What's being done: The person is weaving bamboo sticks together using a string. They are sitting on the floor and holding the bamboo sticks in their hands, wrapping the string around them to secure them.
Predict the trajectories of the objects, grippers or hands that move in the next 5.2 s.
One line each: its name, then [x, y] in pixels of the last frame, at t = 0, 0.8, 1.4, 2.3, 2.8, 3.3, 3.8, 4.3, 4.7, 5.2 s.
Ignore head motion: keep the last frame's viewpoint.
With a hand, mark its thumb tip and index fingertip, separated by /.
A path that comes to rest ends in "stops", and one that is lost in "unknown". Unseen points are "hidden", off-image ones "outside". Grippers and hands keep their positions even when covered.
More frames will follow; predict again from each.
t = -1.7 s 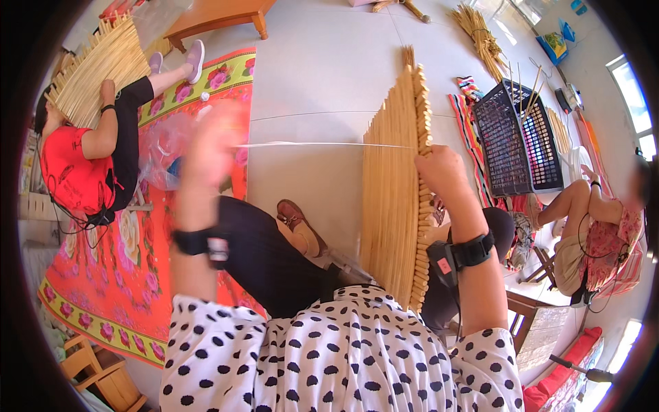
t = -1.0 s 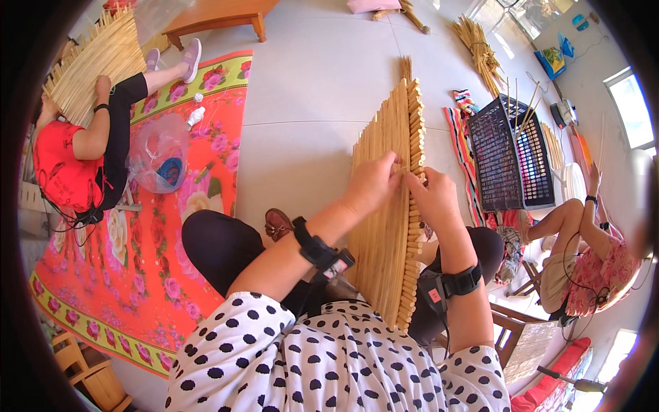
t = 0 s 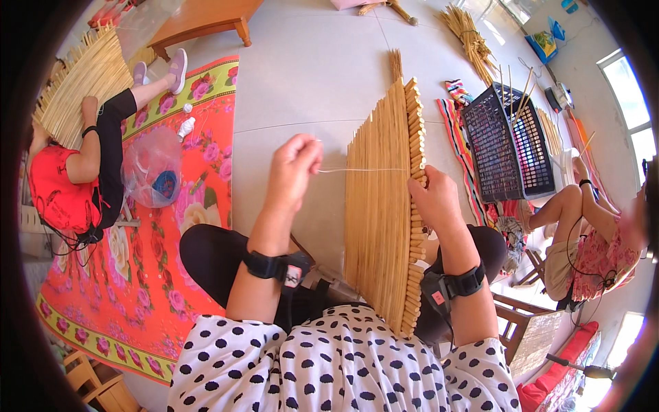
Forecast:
bamboo stick panel: [385, 209] [384, 208] [389, 208] [320, 192] [316, 192] [315, 189] [365, 209] [379, 210] [366, 196] [367, 190]
white string: [352, 170] [392, 186] [412, 159] hidden hidden hidden [339, 180] [379, 190] [377, 167] [381, 165]
left hand: [321, 139]/[324, 144] [388, 174]/[390, 183] [406, 154]/[411, 165] [266, 162]/[282, 159] [248, 183]/[279, 175] [247, 192]/[276, 183] [325, 161]/[331, 170] [367, 170]/[373, 175] [370, 159]/[376, 170] [378, 161]/[383, 173]
right hand: [412, 179]/[420, 182] [404, 186]/[412, 182] [417, 188]/[437, 188] [300, 223]/[311, 185] [287, 225]/[296, 186] [288, 235]/[298, 191] [376, 219]/[371, 194] [396, 193]/[410, 172] [389, 177]/[407, 172] [397, 175]/[411, 168]

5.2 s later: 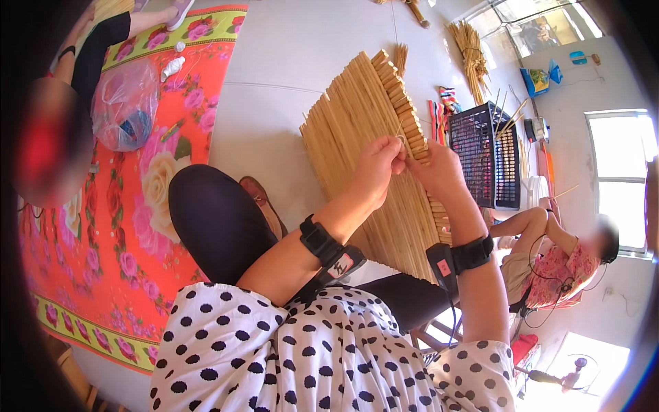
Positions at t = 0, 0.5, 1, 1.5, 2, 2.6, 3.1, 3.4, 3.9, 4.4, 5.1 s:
bamboo stick panel: [373, 165] [379, 165] [371, 170] [376, 174] [376, 164] [361, 146] [367, 157] [368, 162] [372, 172] [374, 162] [378, 163]
white string: [401, 144] [360, 149] [315, 155] [336, 178] hidden hidden hidden [335, 142] [345, 205] [297, 174] [388, 355]
left hand: [398, 139]/[402, 152] [334, 135]/[332, 136] [169, 89]/[182, 75] [250, 69]/[245, 56] [283, 177]/[277, 173] [270, 158]/[268, 159] [241, 101]/[242, 100] [240, 53]/[246, 52] [307, 143]/[327, 112] unknown
right hand: [408, 157]/[419, 154] [409, 155]/[415, 149] [408, 150]/[414, 143] [417, 150]/[425, 144] [419, 160]/[430, 157] [407, 173]/[414, 168] [399, 162]/[410, 162] [399, 153]/[407, 148] [397, 149]/[407, 142] [391, 145]/[398, 142] [400, 147]/[409, 142]

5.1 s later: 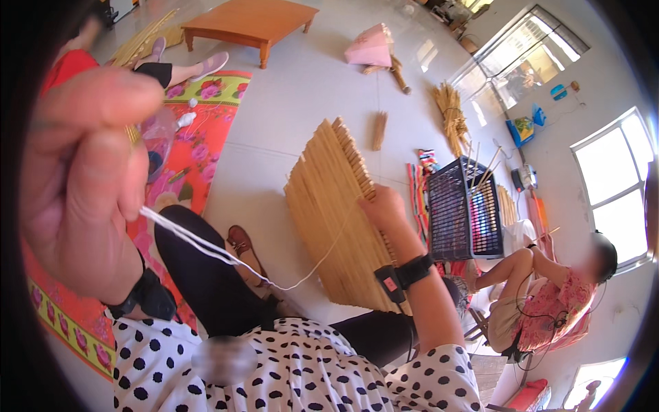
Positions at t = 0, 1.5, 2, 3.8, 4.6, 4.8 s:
white string: [247, 268] [284, 275] [251, 256] [340, 206] [348, 207] [347, 206]
metal needle: hidden hidden hidden [331, 206] [345, 204] [345, 203]
left hand: [86, 151]/[95, 135] [114, 163]/[122, 147] [120, 170]/[129, 156] [320, 213]/[326, 206] [329, 214]/[335, 209] [329, 213]/[334, 208]

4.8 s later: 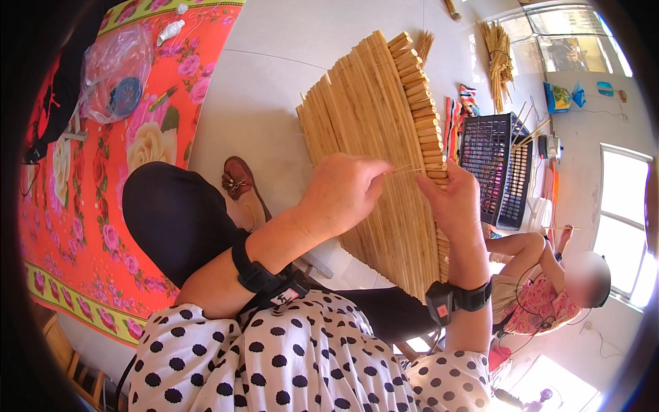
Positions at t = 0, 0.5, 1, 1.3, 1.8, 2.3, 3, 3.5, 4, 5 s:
bamboo stick panel: [377, 160] [378, 160] [377, 159] [376, 159] [375, 160] [374, 160] [358, 194] [334, 173] [331, 169] [340, 169]
white string: [404, 172] [405, 170] [404, 172] [403, 174] [402, 173] [401, 171] [340, 191] [299, 186] [291, 191] [304, 184]
left hand: [376, 177]/[384, 169] [375, 177]/[383, 170] [378, 179]/[383, 174] [377, 174]/[381, 170] [380, 175]/[381, 172] [374, 175]/[378, 171] [316, 188]/[324, 180] [264, 214]/[272, 207] [260, 216]/[267, 215] [289, 201]/[291, 185]
right hand: [418, 175]/[422, 163] [418, 177]/[423, 165] [416, 175]/[420, 162] [416, 176]/[420, 161] [415, 176]/[419, 161] [414, 176]/[419, 163] [382, 199]/[373, 180] [339, 227]/[335, 191] [339, 230]/[330, 191] [339, 267]/[334, 194]

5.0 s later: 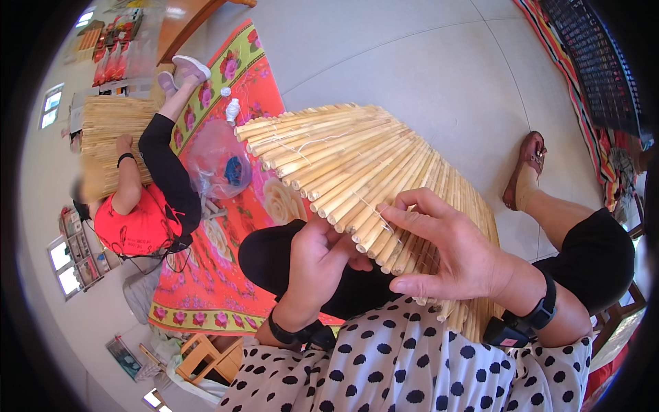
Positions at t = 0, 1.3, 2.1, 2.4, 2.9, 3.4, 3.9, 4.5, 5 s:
bamboo stick panel: [376, 185] [442, 213] [504, 164] [498, 185] [503, 184] [498, 181] [503, 195] [484, 198] [495, 189]
white string: [367, 204] [443, 244] hidden hidden [537, 201] [527, 210] [447, 276] [450, 223] [489, 242]
left hand: [354, 229]/[356, 211] [333, 244]/[312, 227] [527, 288]/[511, 271] [510, 238]/[510, 225] [535, 212]/[533, 204] [526, 217]/[517, 217] [402, 241]/[421, 235] [375, 190]/[368, 165] [499, 221]/[501, 223]
right hand: [392, 295]/[387, 210] [538, 150]/[518, 126] [533, 194]/[549, 166] [541, 227]/[554, 199] [552, 224]/[558, 214] [536, 211]/[552, 216] [535, 202]/[550, 214] [532, 200]/[547, 217] [539, 210]/[551, 231]

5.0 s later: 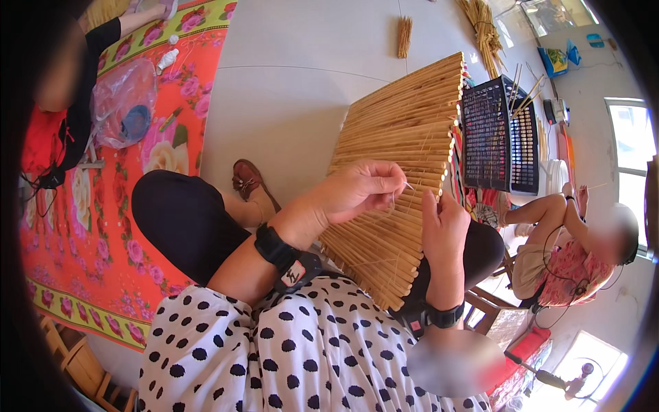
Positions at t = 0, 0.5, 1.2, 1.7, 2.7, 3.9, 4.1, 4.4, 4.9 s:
bamboo stick panel: [393, 175] [389, 177] [392, 170] [394, 168] [321, 162] [398, 175] [394, 170] [382, 155] [379, 156]
white string: [392, 201] [307, 148] [406, 202] [396, 204] hidden [405, 192] [401, 190] [397, 180] [405, 185]
metal needle: [409, 185] hidden hidden [408, 163] hidden [417, 154] [415, 151] [407, 140] [413, 144]
left hand: [404, 182]/[402, 189] [210, 90]/[215, 107] [396, 207]/[394, 209] [410, 175]/[399, 195] [248, 144]/[277, 137] [422, 164]/[411, 184] [418, 163]/[406, 183] [413, 153]/[403, 173] [416, 157]/[404, 180]
right hand: [427, 190]/[434, 210] [432, 195]/[438, 211] [426, 197]/[434, 219] [424, 198]/[429, 213] [292, 248]/[301, 191] [424, 200]/[430, 204] [425, 202]/[431, 211] [423, 190]/[433, 202] [423, 181]/[434, 200]

